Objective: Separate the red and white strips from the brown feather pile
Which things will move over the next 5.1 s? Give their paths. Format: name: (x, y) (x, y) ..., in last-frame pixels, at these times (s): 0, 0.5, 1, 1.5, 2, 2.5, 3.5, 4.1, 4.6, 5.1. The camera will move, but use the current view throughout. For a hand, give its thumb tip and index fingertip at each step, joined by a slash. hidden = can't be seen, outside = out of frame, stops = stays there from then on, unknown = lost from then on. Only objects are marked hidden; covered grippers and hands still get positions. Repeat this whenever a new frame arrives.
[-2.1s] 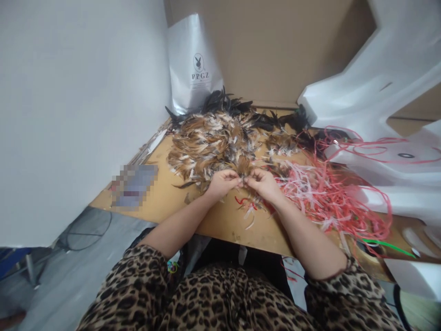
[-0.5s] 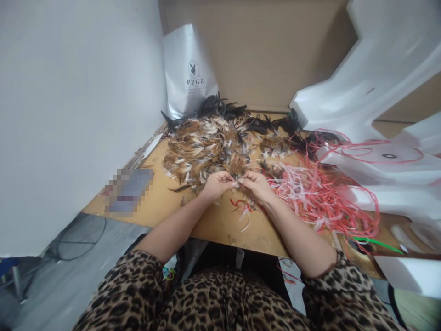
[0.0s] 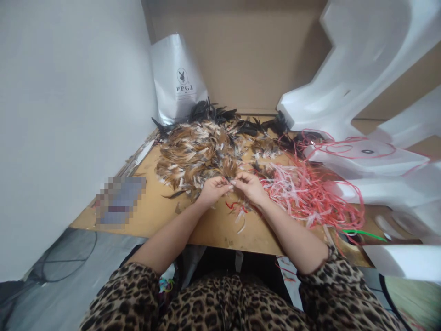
bunch of brown feathers: (230, 172) (231, 172) (289, 132) (278, 142) (271, 149) hidden hidden hidden hidden hidden
left hand: (235, 187)/(229, 186) (233, 187)/(229, 187) (234, 186)/(232, 184) (233, 186)/(232, 185) (229, 183)/(229, 182) (220, 174)/(220, 173) (224, 179)/(226, 178) (218, 174)/(216, 173) stops
right hand: (232, 182)/(235, 183) (231, 183)/(237, 185) (283, 140)/(285, 145) unknown

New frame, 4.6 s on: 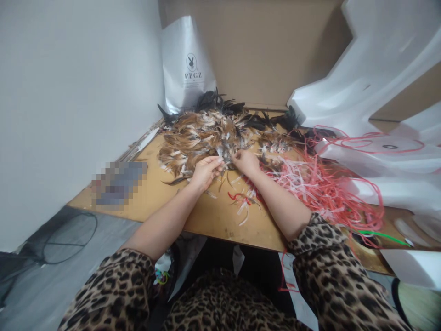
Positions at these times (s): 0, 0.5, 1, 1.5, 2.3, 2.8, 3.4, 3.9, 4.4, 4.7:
right hand: (233, 158)/(235, 160) (236, 155)/(239, 157) (229, 162)/(231, 164) (226, 166)/(229, 167) (228, 161)/(229, 159) (227, 160)/(234, 164) (227, 159)/(233, 165) (226, 161)/(232, 164) (229, 154)/(227, 155) (225, 154)/(225, 157)

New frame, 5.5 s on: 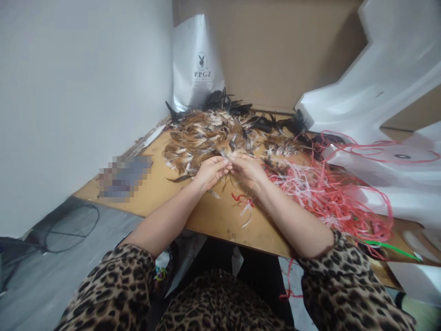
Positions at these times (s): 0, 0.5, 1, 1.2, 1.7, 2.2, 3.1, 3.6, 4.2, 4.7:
bunch of brown and white feathers: (228, 155) (230, 156) (230, 155) (230, 155) (226, 155) (227, 155) (223, 150) (220, 150) (223, 152) (226, 154)
left hand: (229, 161)/(228, 161) (232, 164)/(229, 164) (233, 165)/(233, 165) (232, 165)/(232, 165) (227, 161)/(228, 160) (229, 162)/(230, 162) (225, 156)/(224, 158) (223, 155)/(222, 156) (224, 157)/(224, 158) (228, 161)/(229, 159)
right hand: (229, 157)/(232, 159) (229, 159)/(232, 160) (230, 159)/(233, 161) (230, 159)/(232, 160) (228, 165)/(231, 162) (228, 163)/(229, 162) (243, 153)/(242, 155) (238, 159)/(238, 160) (234, 164)/(235, 168) (234, 153)/(230, 152)

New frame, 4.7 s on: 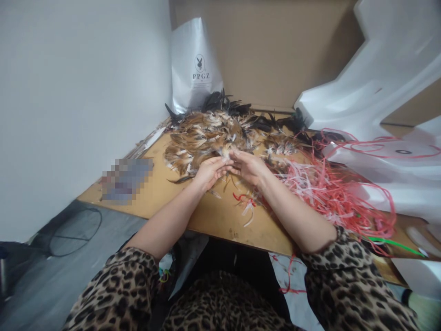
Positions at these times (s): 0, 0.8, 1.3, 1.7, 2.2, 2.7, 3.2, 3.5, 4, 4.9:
bunch of brown and white feathers: (226, 154) (228, 155) (226, 155) (228, 156) (224, 152) (218, 150) (222, 151) (228, 155) stops
left hand: (228, 161)/(229, 159) (231, 163)/(232, 165) (230, 163)/(231, 164) (233, 165)/(233, 166) (226, 159)/(226, 161) (220, 155)/(220, 156) (223, 157)/(223, 158) (228, 163)/(228, 163) (227, 163)/(228, 161) (227, 160)/(226, 162)
right hand: (234, 153)/(231, 153) (229, 159)/(231, 159) (228, 160)/(230, 159) (230, 159)/(234, 161) (231, 157)/(232, 158) (228, 170)/(230, 171) (233, 161)/(237, 162) (234, 156)/(237, 158) (233, 158)/(233, 158) (231, 158)/(233, 160)

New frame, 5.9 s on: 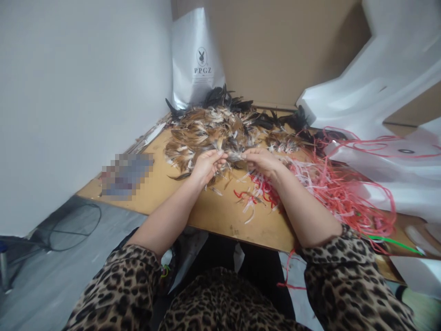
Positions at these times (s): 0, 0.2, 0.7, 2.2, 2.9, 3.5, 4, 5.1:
bunch of brown and white feathers: (222, 147) (223, 147) (221, 146) (231, 150) (227, 149) (228, 151) (223, 145) (232, 150)
left hand: (224, 152)/(223, 154) (224, 152)/(222, 154) (223, 151)/(221, 152) (234, 160)/(232, 162) (228, 156)/(229, 155) (231, 159)/(233, 159) (223, 151)/(224, 152) (232, 160)/(232, 160)
right hand: (241, 157)/(244, 158) (240, 155)/(243, 157) (240, 151)/(240, 157) (233, 154)/(237, 158) (229, 162)/(229, 154) (230, 162)/(232, 158) (232, 170)/(234, 172) (234, 152)/(240, 156)

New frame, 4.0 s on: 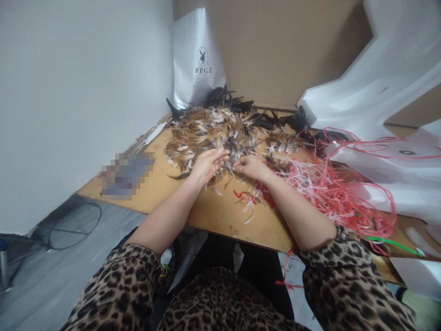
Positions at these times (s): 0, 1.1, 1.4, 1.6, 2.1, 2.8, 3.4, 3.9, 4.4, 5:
bunch of brown and white feathers: (223, 145) (232, 150) (232, 150) (226, 143) (224, 143) (226, 143) (229, 151) (231, 147) (231, 149) (229, 145)
left hand: (223, 151)/(224, 152) (232, 160)/(232, 160) (234, 160)/(232, 163) (227, 154)/(226, 156) (225, 152)/(225, 154) (226, 154)/(226, 155) (229, 156)/(228, 157) (229, 155)/(227, 157) (232, 159)/(231, 159) (231, 155)/(226, 157)
right hand: (232, 170)/(234, 172) (233, 152)/(240, 156) (235, 150)/(241, 157) (243, 146)/(245, 151) (241, 153)/(243, 154) (240, 150)/(244, 153) (232, 157)/(235, 159) (233, 153)/(237, 156) (236, 155)/(237, 153) (233, 151)/(236, 155)

